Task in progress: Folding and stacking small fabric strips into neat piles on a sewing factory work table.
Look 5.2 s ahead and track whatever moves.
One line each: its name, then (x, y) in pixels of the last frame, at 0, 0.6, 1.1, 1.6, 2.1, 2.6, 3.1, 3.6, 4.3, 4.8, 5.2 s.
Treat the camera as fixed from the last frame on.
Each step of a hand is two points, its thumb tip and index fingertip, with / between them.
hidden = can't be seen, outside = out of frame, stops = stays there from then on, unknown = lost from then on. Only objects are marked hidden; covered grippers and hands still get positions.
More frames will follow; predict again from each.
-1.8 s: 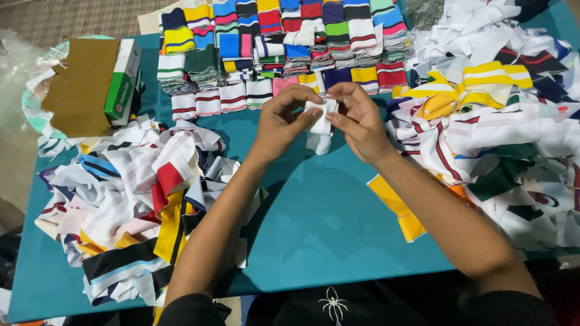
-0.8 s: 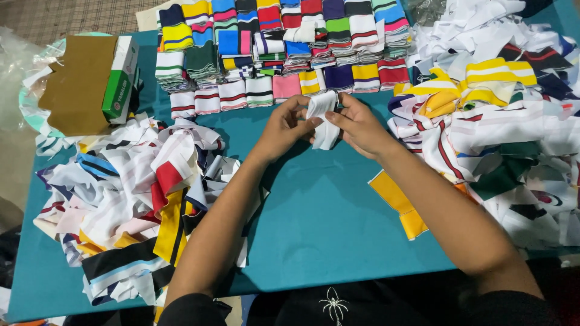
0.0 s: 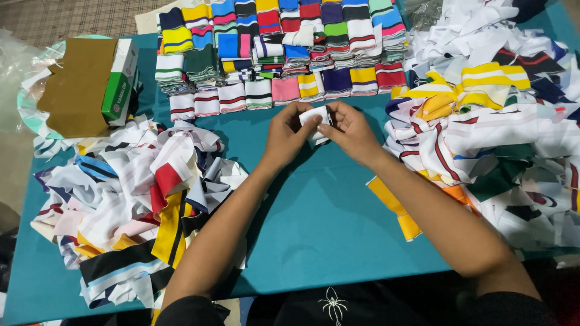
folded white fabric strip: (315, 122) (318, 113) (314, 121) (316, 121) (317, 119) (318, 120) (250, 86) (192, 103) (182, 104) stops
bunch of loose fabric strips: (152, 177) (152, 177) (152, 177) (152, 177) (152, 177) (152, 177) (152, 177) (152, 177) (152, 177) (152, 177) (167, 163)
left hand: (320, 117)/(315, 111) (317, 115)/(312, 106) (309, 128)/(310, 116) (309, 119)/(312, 111) (306, 117)/(306, 118) (307, 119)/(309, 117) (241, 81)/(242, 78) (183, 98)/(182, 107) (171, 103)/(161, 99) (196, 112)/(192, 102) (199, 166)/(167, 129)
right hand: (315, 127)/(316, 113) (317, 126)/(321, 106) (325, 127)/(321, 119) (329, 118)/(326, 120) (330, 114)/(329, 119) (329, 116)/(328, 118) (332, 112)/(328, 105) (330, 115)/(326, 110) (330, 116)/(325, 108) (325, 122)/(321, 115) (323, 126)/(319, 122)

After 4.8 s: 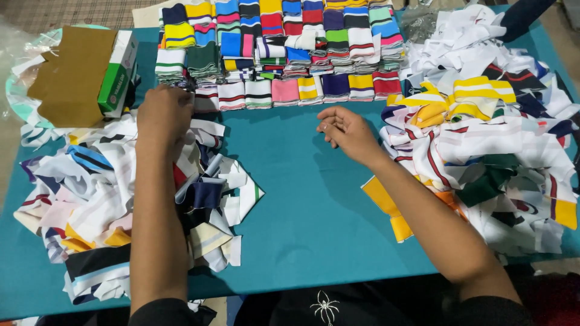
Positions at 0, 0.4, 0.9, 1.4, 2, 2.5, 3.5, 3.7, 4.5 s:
bunch of loose fabric strips: (184, 161) (177, 153) (229, 161) (246, 164) (277, 173) (276, 172) (278, 178) (276, 177) (274, 172)
white fabric strip with black stripe: hidden hidden hidden hidden (357, 133) (339, 129) (343, 118) (354, 117) (344, 115)
left hand: (193, 109)/(190, 99) (196, 162)/(164, 124) (262, 156)/(269, 129) (224, 163)/(228, 145) (303, 173)/(297, 144) (286, 152)/(304, 128) (313, 167)/(326, 148) (303, 175)/(318, 160) (297, 191)/(290, 183)
right hand: (323, 125)/(319, 118) (321, 129)/(316, 125) (319, 129)/(315, 125) (319, 129)/(316, 126) (344, 104)/(325, 107) (326, 125)/(321, 115) (370, 81)/(370, 88) (404, 70)/(417, 70) (376, 87)/(364, 72)

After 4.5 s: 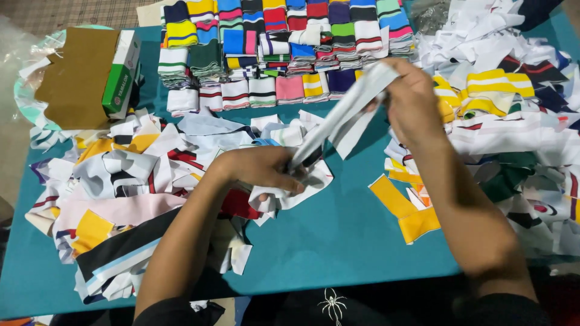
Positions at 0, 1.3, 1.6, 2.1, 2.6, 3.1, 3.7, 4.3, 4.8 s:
bunch of loose fabric strips: (276, 172) (264, 153) (243, 152) (154, 179) (159, 172) (151, 180) stops
white fabric strip with black stripe: (349, 110) (380, 112) (336, 131) (337, 129) (336, 133) (333, 149) (330, 159) (326, 159) (325, 157)
left hand: (302, 190)/(295, 181) (301, 188)/(304, 122) (274, 160)/(277, 155) (171, 168)/(174, 162) (183, 143)/(183, 144) (319, 133)/(316, 130) (319, 93)/(335, 99) (321, 111)/(324, 116) (327, 129)/(327, 109)
right hand: (383, 81)/(370, 66) (407, 79)/(397, 65) (344, 143)/(335, 127) (354, 130)/(342, 128) (347, 133)/(337, 133) (342, 127)/(322, 114) (334, 118)/(334, 111) (315, 44)/(313, 24) (311, 39)/(304, 12)

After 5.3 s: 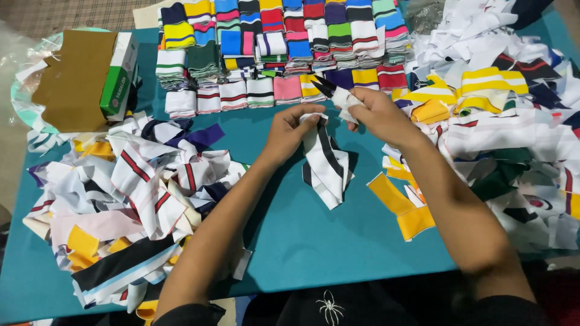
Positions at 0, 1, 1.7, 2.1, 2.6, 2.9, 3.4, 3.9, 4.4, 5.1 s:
thread snips with white-wrapped handle: (339, 97) (339, 117) (339, 115) (334, 118) (337, 119) (335, 120) stops
left hand: (319, 115)/(326, 104) (318, 125)/(316, 97) (316, 124)/(311, 92) (323, 130)/(322, 99) (323, 129)/(320, 96) (326, 131)/(325, 99) (327, 131)/(324, 97) (328, 136)/(329, 103) (328, 135)/(328, 100) (328, 134)/(322, 93)
right hand: (351, 108)/(339, 110) (336, 104)/(352, 130) (341, 101)/(356, 131) (333, 105)/(351, 132) (340, 100)/(351, 135) stops

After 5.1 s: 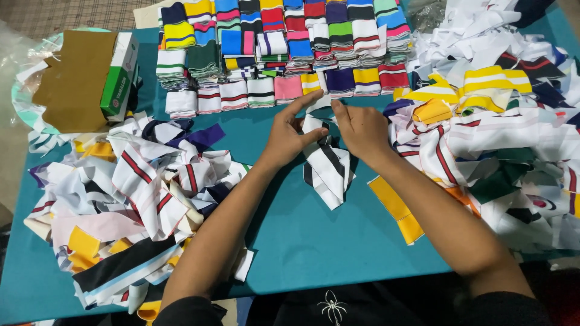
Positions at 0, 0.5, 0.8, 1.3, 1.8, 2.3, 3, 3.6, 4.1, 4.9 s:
white fabric strip with black stripe: (326, 166) (327, 167) (326, 164) (329, 169) (333, 168) (304, 129) (331, 126) (324, 126) stops
thread snips with white-wrapped handle: (333, 119) (333, 120) (342, 118) (351, 107) (393, 82) (337, 118) (378, 93) (352, 106) (347, 101) (341, 103)
left hand: (328, 131)/(322, 91) (333, 138)/(328, 95) (324, 127)/(313, 84) (328, 136)/(324, 95) (348, 162)/(339, 161) (285, 92)/(291, 107) (323, 123)/(314, 148) (315, 109)/(316, 109) (310, 108)/(312, 120) (299, 100)/(306, 93)
right hand: (335, 100)/(348, 134) (334, 99)/(349, 135) (340, 96)/(334, 113) (339, 114)/(344, 112) (372, 75)/(370, 83) (318, 126)/(325, 129) (354, 95)/(351, 94) (333, 118)/(331, 99) (333, 109)/(328, 99) (341, 98)/(332, 100)

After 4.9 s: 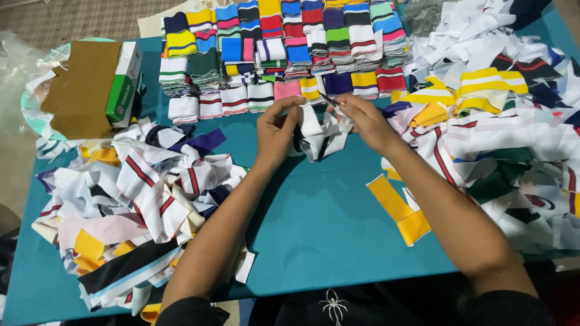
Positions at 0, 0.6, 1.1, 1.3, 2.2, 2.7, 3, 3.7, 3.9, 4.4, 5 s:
thread snips with white-wrapped handle: (339, 107) (351, 114) (346, 117) (346, 117) (340, 119) (350, 112) (346, 115) (344, 117) (344, 116) (340, 119) (340, 122)
left hand: (297, 105)/(304, 98) (322, 132)/(322, 106) (327, 136)/(326, 111) (326, 137)/(326, 110) (328, 137)/(325, 106) (327, 133)/(321, 101) (324, 135)/(320, 102) (328, 138)/(323, 102) (328, 141)/(326, 105) (331, 143)/(328, 106) (329, 141)/(325, 101)
right hand: (338, 102)/(330, 104) (341, 99)/(363, 128) (339, 101)/(360, 132) (339, 102)/(360, 133) (336, 103)/(357, 134) (346, 91)/(363, 127) (343, 94)/(361, 129) (341, 98)/(363, 131) (341, 98)/(362, 131) (338, 100)/(361, 134) (341, 98)/(351, 136)

